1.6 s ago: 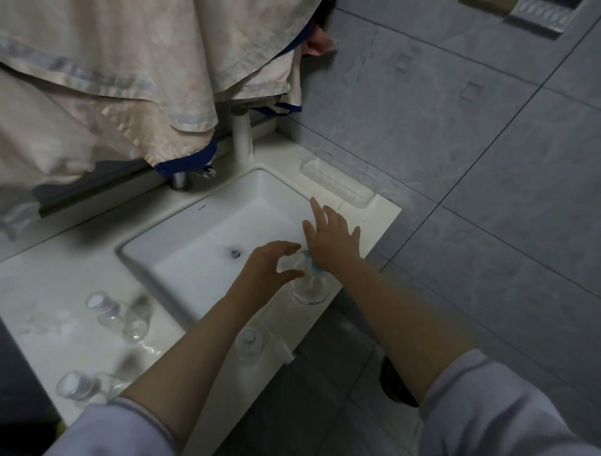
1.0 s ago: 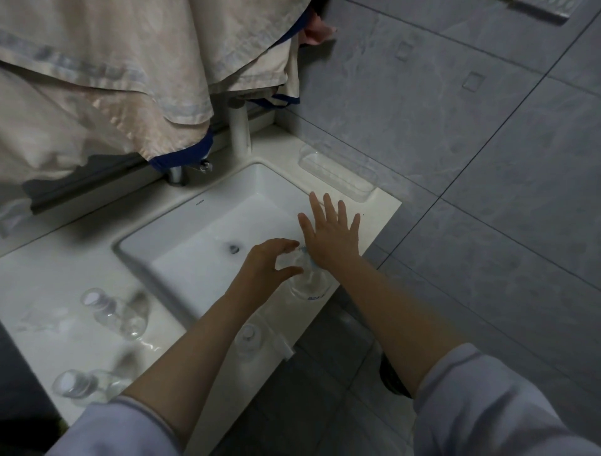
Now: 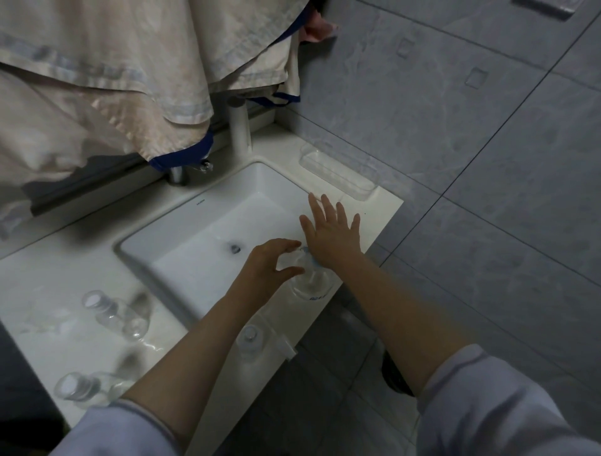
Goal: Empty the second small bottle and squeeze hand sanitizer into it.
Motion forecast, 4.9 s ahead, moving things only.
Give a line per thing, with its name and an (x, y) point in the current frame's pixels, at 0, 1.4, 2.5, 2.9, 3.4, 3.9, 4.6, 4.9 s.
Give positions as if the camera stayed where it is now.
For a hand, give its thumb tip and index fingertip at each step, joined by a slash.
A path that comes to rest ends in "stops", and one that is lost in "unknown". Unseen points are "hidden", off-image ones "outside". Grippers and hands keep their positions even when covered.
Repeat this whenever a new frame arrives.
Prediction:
small clear plastic bottle: (288, 260) (290, 257) (290, 257) (290, 257) (290, 257) (290, 258) (287, 259) (273, 262)
left hand: (306, 267)/(298, 241) (306, 267)/(301, 241) (306, 263)/(300, 240) (306, 262)/(297, 246) (306, 263)/(300, 242) (306, 262)/(299, 240) (304, 265)/(299, 242) (293, 273)/(286, 249)

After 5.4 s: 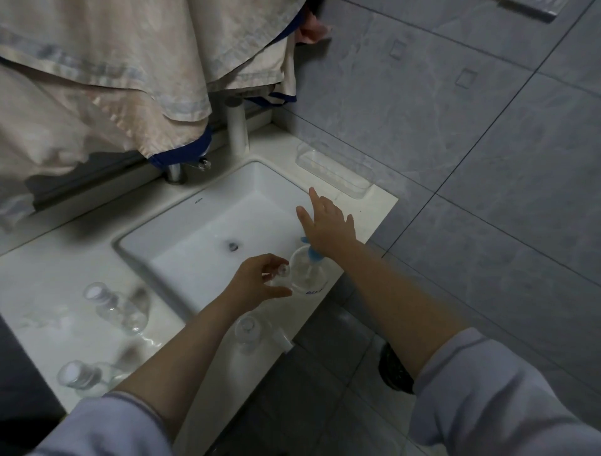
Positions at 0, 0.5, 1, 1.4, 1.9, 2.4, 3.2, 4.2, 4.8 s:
small clear plastic bottle: (274, 274) (272, 264) (281, 256) (284, 253) stops
left hand: (294, 290)/(288, 266) (289, 274)/(273, 262) (296, 262)/(282, 245) (297, 261)/(292, 237) (296, 263)/(288, 240) (297, 257)/(304, 236) (297, 257)/(290, 242) (294, 256)/(301, 238) (299, 255)/(292, 235)

